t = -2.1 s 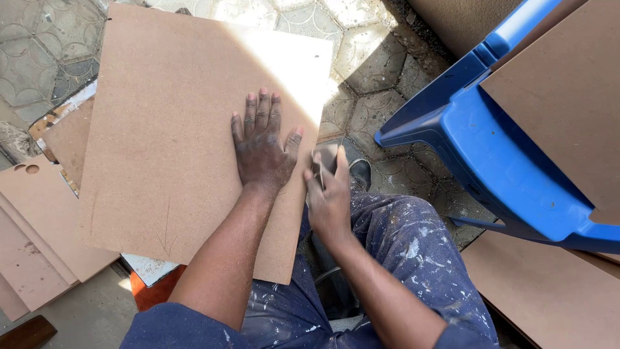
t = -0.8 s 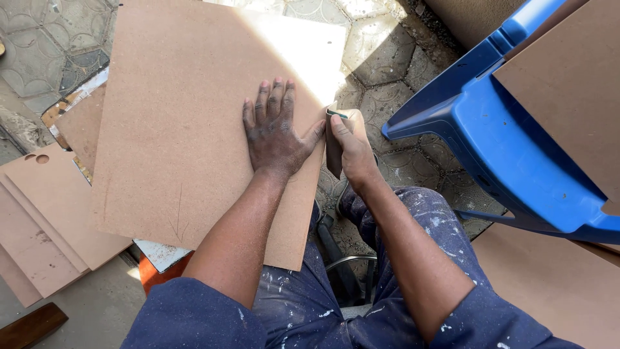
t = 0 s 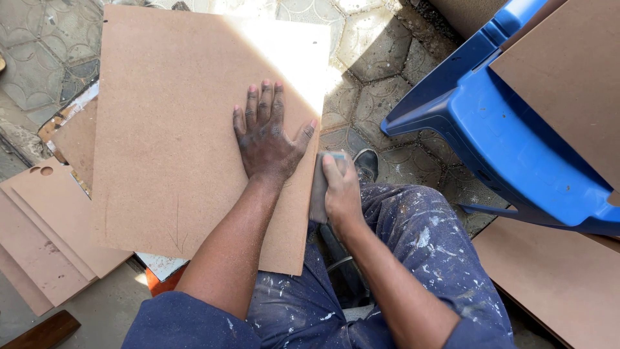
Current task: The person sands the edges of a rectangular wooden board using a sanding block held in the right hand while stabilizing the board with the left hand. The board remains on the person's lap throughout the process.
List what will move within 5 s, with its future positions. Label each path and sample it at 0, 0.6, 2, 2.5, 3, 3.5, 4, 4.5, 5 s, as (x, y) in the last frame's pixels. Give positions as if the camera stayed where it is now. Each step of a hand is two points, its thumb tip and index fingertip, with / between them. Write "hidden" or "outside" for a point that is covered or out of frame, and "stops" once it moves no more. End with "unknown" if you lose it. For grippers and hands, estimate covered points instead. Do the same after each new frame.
sanding block wrapped in sandpaper: (325, 184) (329, 164) (328, 176) (326, 197) (329, 182) (328, 195) (326, 165) (325, 187) (326, 168)
right hand: (324, 154)/(323, 162) (330, 140)/(327, 144) (322, 178)/(314, 163) (321, 201)/(314, 192) (317, 183)/(319, 164) (325, 197)/(319, 183) (320, 164)/(318, 153) (327, 186)/(321, 189) (315, 158)/(319, 166)

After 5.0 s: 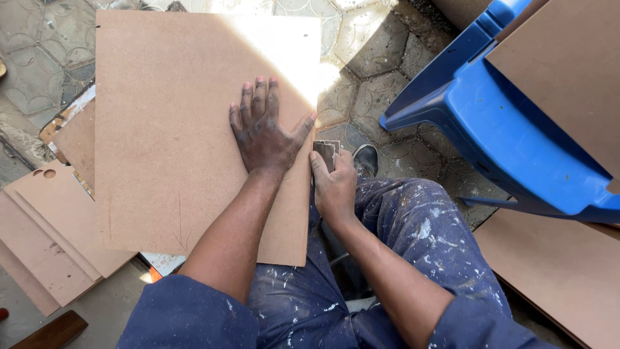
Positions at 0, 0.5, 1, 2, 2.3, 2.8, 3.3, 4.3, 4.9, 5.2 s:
large rectangular wooden board: (205, 136) (205, 137) (205, 136) (205, 136) (204, 135) (207, 141) (218, 154) stops
sanding block wrapped in sandpaper: (325, 162) (321, 214) (326, 198) (329, 133) (324, 172) (327, 142) (342, 172) (338, 145) (337, 154) (336, 136)
left hand: (315, 116)/(275, 82) (316, 117)/(274, 83) (314, 114)/(274, 81) (310, 112)/(274, 81) (308, 112)/(273, 82) (308, 110)/(270, 82) (321, 134)/(288, 106) (325, 116)/(279, 75) (324, 114)/(278, 74) (323, 111)/(278, 72)
right hand: (313, 152)/(318, 160) (309, 202)/(312, 210) (319, 175)/(318, 188) (326, 118)/(322, 132) (315, 161)/(308, 151) (313, 125)/(319, 109) (329, 156)/(341, 136) (327, 139)/(334, 135) (329, 139)/(339, 142) (327, 130)/(334, 122)

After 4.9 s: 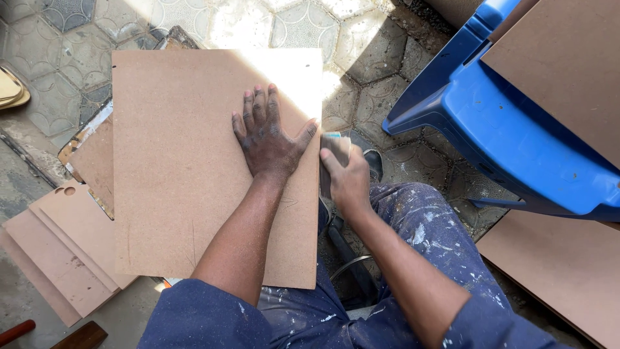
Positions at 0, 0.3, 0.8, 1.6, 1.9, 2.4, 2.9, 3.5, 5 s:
sanding block wrapped in sandpaper: (333, 162) (331, 145) (325, 176) (327, 147) (303, 193) (311, 168) (331, 149) (333, 215) (332, 178)
left hand: (319, 124)/(272, 88) (317, 122)/(271, 87) (315, 123)/(270, 87) (312, 120)/(270, 90) (289, 108)/(272, 90) (274, 107)/(270, 93) (307, 131)/(274, 92) (310, 132)/(273, 93) (313, 134)/(277, 94)
right hand: (323, 148)/(335, 150) (321, 140)/(328, 132) (315, 175)/(311, 170) (318, 146)/(315, 140) (307, 206)/(297, 182) (304, 182)/(305, 153) (324, 140)/(327, 133) (317, 205)/(321, 212) (317, 162)/(329, 167)

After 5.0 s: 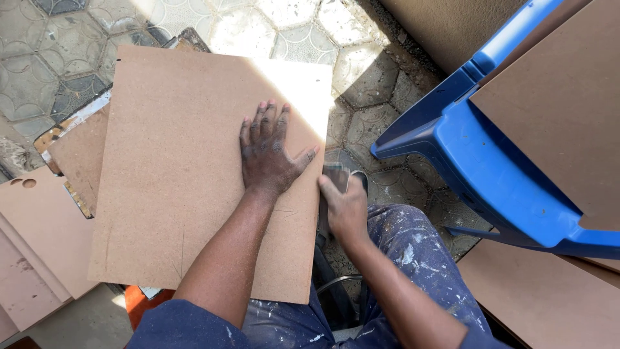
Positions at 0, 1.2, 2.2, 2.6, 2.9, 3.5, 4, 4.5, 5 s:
sanding block wrapped in sandpaper: (332, 194) (332, 214) (332, 219) (333, 191) (332, 199) (333, 201) (334, 225) (329, 231) (338, 206)
right hand: (321, 177)/(329, 183) (318, 194)/(322, 202) (324, 204)/(325, 216) (319, 170)/(320, 180) (323, 183)/(326, 194) (324, 182)/(325, 195) (330, 203)/(327, 208) (322, 225)/(312, 223) (338, 187)/(336, 191)

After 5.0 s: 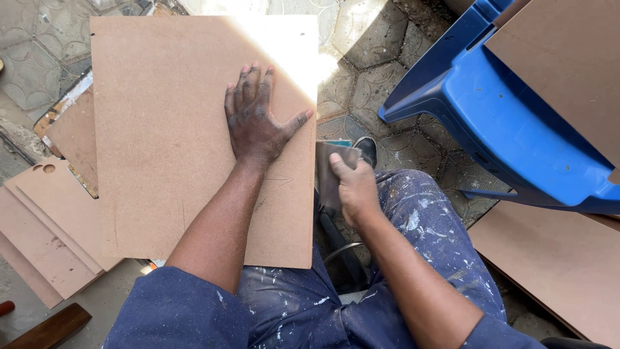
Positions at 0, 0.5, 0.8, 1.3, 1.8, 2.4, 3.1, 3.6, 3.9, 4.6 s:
sanding block wrapped in sandpaper: (335, 174) (330, 176) (325, 168) (330, 136) (328, 139) (328, 139) (332, 124) (319, 147) (312, 109) (332, 138)
left hand: (310, 114)/(271, 68) (309, 109)/(271, 70) (308, 108)/(271, 70) (307, 108)/(271, 70) (307, 109)/(272, 71) (308, 113)/(273, 72) (308, 114)/(274, 72) (295, 101)/(274, 74) (289, 96)/(276, 73) (302, 106)/(273, 73)
right hand: (333, 154)/(333, 158) (309, 162)/(314, 154) (311, 167)/(320, 141) (321, 116)/(321, 110) (318, 124)/(316, 136) (316, 125)/(317, 132) (325, 110)/(328, 115) (307, 146)/(306, 130) (315, 121)/(305, 93) (316, 124)/(325, 113)

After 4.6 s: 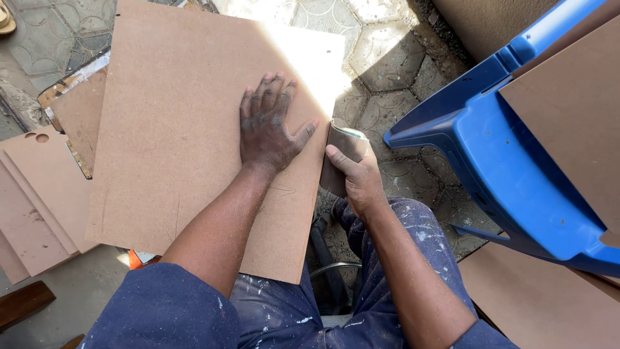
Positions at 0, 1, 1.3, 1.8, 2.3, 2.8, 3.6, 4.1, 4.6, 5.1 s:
sanding block wrapped in sandpaper: (342, 159) (339, 171) (343, 149) (339, 150) (332, 178) (340, 143) (333, 178) (339, 143) (331, 180) (338, 141)
left hand: (317, 122)/(294, 86) (322, 123)/(294, 74) stops
right hand: (329, 142)/(339, 133) (335, 151)/(334, 152) (338, 133)/(336, 142) (332, 138)/(334, 134) (327, 165)/(327, 158) (335, 128)/(338, 127) (327, 165)/(333, 174) (329, 130)/(335, 144) (326, 169)/(326, 172) (332, 130)/(336, 143)

